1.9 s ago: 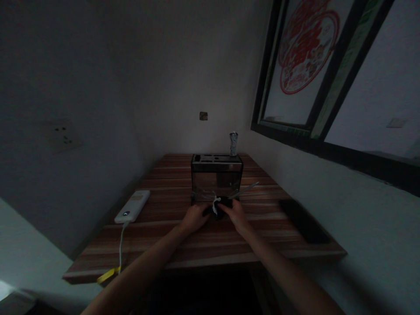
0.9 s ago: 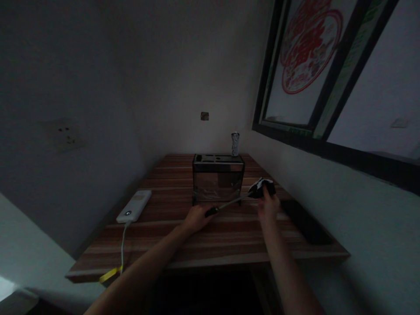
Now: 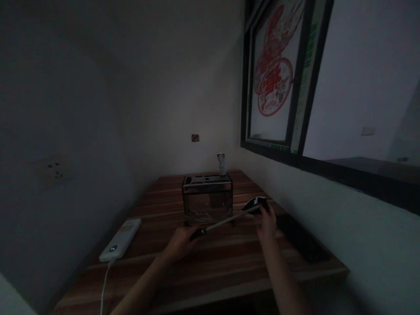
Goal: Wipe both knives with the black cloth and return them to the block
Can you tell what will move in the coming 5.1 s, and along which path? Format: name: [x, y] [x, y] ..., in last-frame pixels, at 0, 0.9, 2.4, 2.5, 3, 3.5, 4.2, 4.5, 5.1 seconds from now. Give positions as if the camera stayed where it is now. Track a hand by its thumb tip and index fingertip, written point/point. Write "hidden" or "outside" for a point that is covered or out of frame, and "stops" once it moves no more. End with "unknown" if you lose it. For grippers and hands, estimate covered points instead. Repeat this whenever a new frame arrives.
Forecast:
black cloth with white trim: [256, 206] [246, 217] [244, 229] [238, 230] [229, 231] stops
slim black-handled knife: [216, 225] [175, 152] [202, 148] [202, 148] [205, 154] [208, 167] [209, 180] stops
left hand: [200, 237]/[204, 227] [153, 147]/[153, 144] [199, 135]/[196, 131] [199, 137]/[197, 133] [202, 142]/[201, 140] [202, 157]/[203, 154] [204, 171]/[205, 170] [205, 176]/[205, 172] [207, 177]/[208, 173]
right hand: [260, 203]/[264, 200] [253, 209]/[250, 206] [254, 229]/[245, 218] [248, 230]/[238, 219] [238, 212]/[232, 209] [237, 198]/[235, 191] stops

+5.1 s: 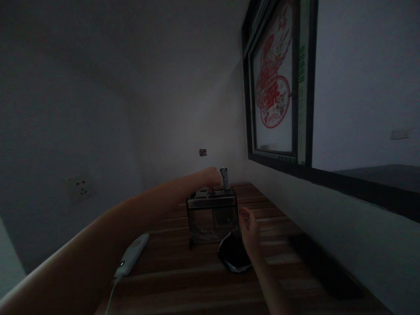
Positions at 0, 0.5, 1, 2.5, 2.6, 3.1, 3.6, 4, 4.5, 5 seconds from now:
steel cleaver with patterned handle: [224, 214] [224, 214] [224, 214] [225, 212] [225, 210] [216, 159] [222, 135] [237, 96] [249, 197] [233, 204]
left hand: [211, 192]/[212, 188] [225, 170]/[228, 169] [228, 259]/[230, 261] [228, 257]/[232, 256] [228, 256]/[231, 256] [228, 257]/[232, 257] [227, 257]/[231, 258] [227, 257]/[231, 257] [232, 275]/[237, 254] [228, 274]/[238, 260]
right hand: [242, 216]/[241, 209] [243, 216]/[243, 211] [233, 183]/[227, 180] [226, 186]/[229, 187] [226, 183]/[228, 184] [222, 135]/[225, 138] [242, 111]/[244, 117] [242, 148]/[244, 146] [247, 228]/[246, 234] [238, 232]/[236, 240]

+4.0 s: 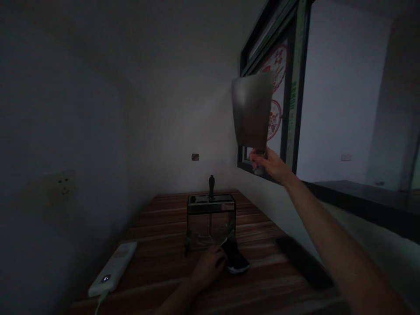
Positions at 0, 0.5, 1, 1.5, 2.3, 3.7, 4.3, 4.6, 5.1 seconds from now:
black cloth with white trim: [234, 257] [234, 259] [229, 263] [205, 281] [200, 200] [219, 243] [213, 223] [209, 204] [207, 200]
steel cleaver with patterned handle: [253, 114] [247, 203] [231, 210] [216, 219] [211, 223] [209, 219] [207, 211] [213, 231] [212, 229]
left hand: [225, 263]/[228, 263] [232, 280]/[235, 258] [228, 280]/[236, 265] [195, 303]/[209, 283] [203, 208]/[203, 200] [229, 266]/[236, 249] [219, 241]/[227, 227] [215, 217]/[222, 205] [213, 211]/[219, 200]
right hand: [252, 158]/[252, 157] [248, 232]/[246, 238] [240, 236]/[237, 244] [227, 248]/[227, 251] [222, 252]/[224, 258] [223, 256]/[224, 260] [220, 253]/[225, 262] [220, 253]/[221, 258] [220, 254]/[219, 256]

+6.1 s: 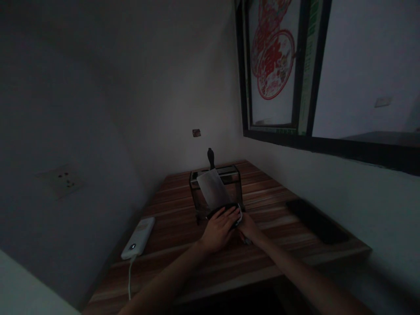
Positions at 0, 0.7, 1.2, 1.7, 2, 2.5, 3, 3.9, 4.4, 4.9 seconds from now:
black cloth with white trim: [224, 212] [218, 200] [208, 174] [208, 174] [215, 186] [226, 211] [223, 206] [207, 173] [215, 191] [225, 211]
steel cleaver with patterned handle: [214, 191] [213, 186] [219, 200] [220, 201] [224, 203] [214, 191] [216, 194] [219, 199] [209, 181] [214, 191]
left hand: [235, 230]/[242, 217] [227, 215]/[234, 203] [214, 183]/[219, 172] [215, 183]/[219, 171] [221, 198]/[227, 186] [235, 228]/[242, 215] [231, 222]/[239, 210] [214, 183]/[218, 171] [222, 205]/[229, 193] [234, 230]/[242, 216]

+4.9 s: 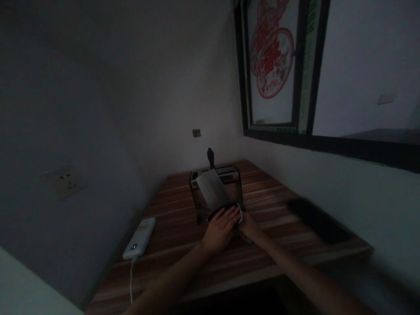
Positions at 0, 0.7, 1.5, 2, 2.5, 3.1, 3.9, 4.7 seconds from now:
black cloth with white trim: [225, 211] [218, 195] [207, 174] [216, 191] [226, 210] [222, 205] [208, 172] [216, 191]
steel cleaver with patterned handle: [214, 191] [211, 183] [219, 198] [209, 180] [214, 191] [213, 188] [219, 199] [209, 180]
left hand: [234, 229]/[242, 216] [226, 211]/[233, 199] [215, 185]/[220, 173] [222, 203]/[229, 191] [234, 227]/[241, 213] [230, 218]/[236, 204] [214, 182]/[219, 171] [224, 205]/[231, 192]

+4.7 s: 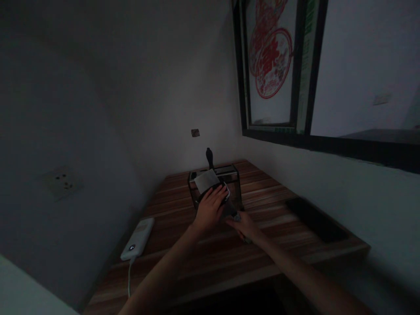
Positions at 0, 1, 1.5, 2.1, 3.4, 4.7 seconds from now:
black cloth with white trim: [215, 191] [223, 205] [210, 180] [206, 173] [224, 208] [208, 177]
steel cleaver with patterned handle: [208, 180] [211, 188] [220, 202] [217, 198] [212, 190] [219, 201]
left hand: [223, 205]/[229, 192] [231, 220]/[238, 206] [217, 191]/[223, 180] [213, 182]/[218, 171] [232, 224]/[240, 212] [215, 187]/[220, 176]

